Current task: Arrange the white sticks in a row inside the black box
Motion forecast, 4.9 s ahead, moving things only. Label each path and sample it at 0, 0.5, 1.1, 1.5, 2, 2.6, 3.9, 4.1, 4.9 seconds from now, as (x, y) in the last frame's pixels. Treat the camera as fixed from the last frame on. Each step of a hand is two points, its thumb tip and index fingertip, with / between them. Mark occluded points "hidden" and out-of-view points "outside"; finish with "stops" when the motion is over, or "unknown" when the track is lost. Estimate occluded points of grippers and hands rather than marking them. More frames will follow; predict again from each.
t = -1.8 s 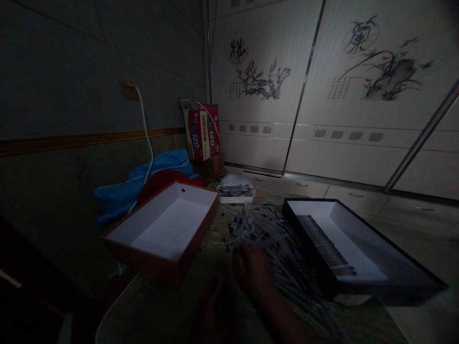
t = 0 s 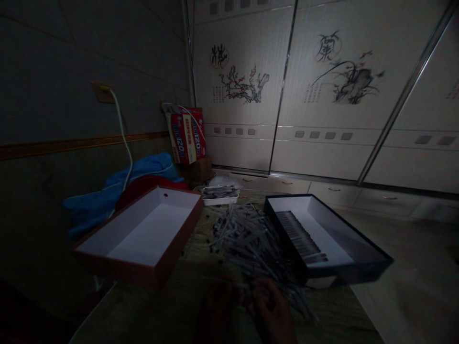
translucent white pen barrel: (244, 288) (244, 288) (242, 291) (242, 291) (241, 290) (240, 290) (233, 291) (229, 291) (213, 289)
thin pen refill: (214, 280) (216, 279) (218, 278) (218, 279) (216, 278) (215, 277) (207, 276) (204, 276) (193, 274)
left hand: (239, 287)/(235, 286) (236, 286)/(234, 287) (233, 286)/(234, 287) (233, 284)/(234, 286) (236, 293)/(233, 290) (236, 299)/(232, 290) (227, 288)/(229, 289) unknown
right hand: (253, 289)/(252, 289) (254, 288)/(251, 289) (253, 310)/(251, 294) (250, 305)/(249, 294) (250, 296)/(246, 295) (252, 298)/(245, 300) (246, 295)/(243, 300) (236, 270)/(232, 271) (219, 243)/(217, 244)

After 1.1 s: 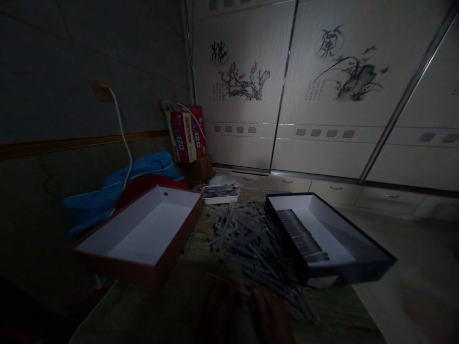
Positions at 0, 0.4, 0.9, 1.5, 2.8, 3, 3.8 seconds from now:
translucent white pen barrel: (243, 290) (242, 290) (241, 289) (241, 290) (234, 291) (229, 290) (214, 288)
thin pen refill: (218, 277) (218, 278) (217, 277) (216, 277) (207, 276) (204, 275) (193, 273)
left hand: (234, 285)/(234, 286) (234, 284)/(235, 285) (237, 293)/(233, 289) (236, 298)/(232, 289) (228, 288)/(230, 289) unknown
right hand: (254, 310)/(252, 293) (251, 305)/(250, 293) (251, 296)/(247, 294) (253, 298)/(246, 300) (247, 295)/(244, 300) (237, 270)/(233, 270) (220, 242)/(218, 243)

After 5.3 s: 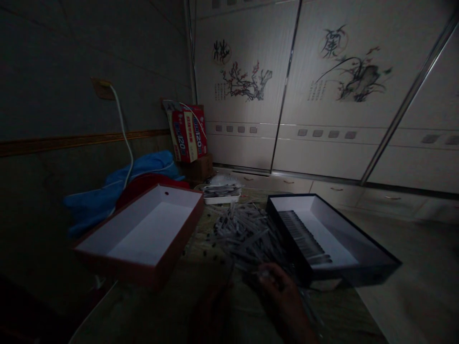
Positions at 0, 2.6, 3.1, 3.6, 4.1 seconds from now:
translucent white pen barrel: (229, 277) (330, 236) (326, 245) (321, 253) (318, 260)
left hand: (223, 293)/(226, 285) (241, 298)/(238, 285) (240, 295)/(236, 287) (241, 299)/(238, 289) (239, 306)/(238, 297)
right hand: (260, 278)/(259, 272) (330, 241)/(324, 237) unknown

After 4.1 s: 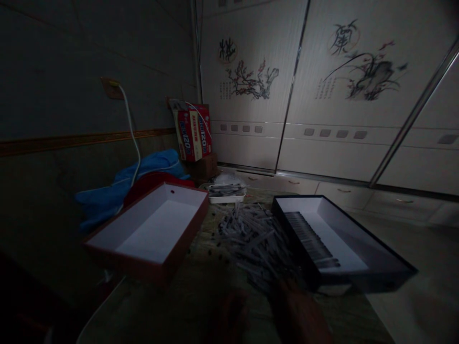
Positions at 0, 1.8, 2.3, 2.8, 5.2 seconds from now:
left hand: (244, 307)/(243, 297) (229, 283)/(229, 284) (217, 278)/(220, 276) (216, 279)/(223, 276) unknown

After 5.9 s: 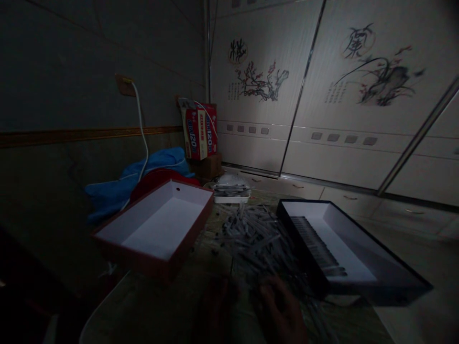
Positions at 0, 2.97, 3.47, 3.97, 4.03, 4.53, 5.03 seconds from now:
translucent white pen barrel: hidden (248, 295) (249, 294) (248, 295) (250, 295) (248, 296) (233, 289)
right hand: (262, 287)/(260, 288) (260, 311)/(253, 298) (260, 304)/(252, 297) (264, 312)/(254, 300) (265, 317)/(255, 301) (258, 311)/(254, 301) (266, 295)/(261, 292)

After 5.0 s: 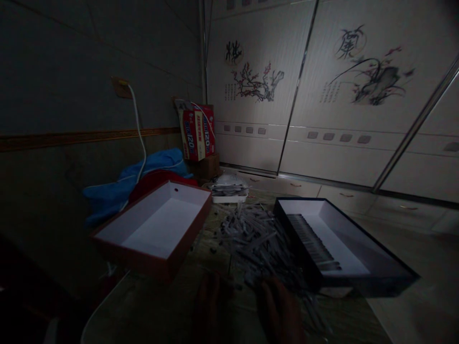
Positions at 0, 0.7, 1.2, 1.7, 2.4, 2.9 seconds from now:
translucent white pen barrel: (231, 285) (231, 289) (230, 284) (245, 294) (254, 291) (250, 292)
left hand: (221, 279)/(221, 278) (220, 283)/(218, 276) (216, 291)/(218, 278) (235, 297)/(239, 280) (243, 297)/(246, 283) (245, 302)/(248, 284)
right hand: (263, 290)/(259, 288) (253, 281)/(242, 276) (251, 283)/(240, 274) (272, 276)/(268, 270) (266, 300)/(262, 289) (263, 307)/(258, 286)

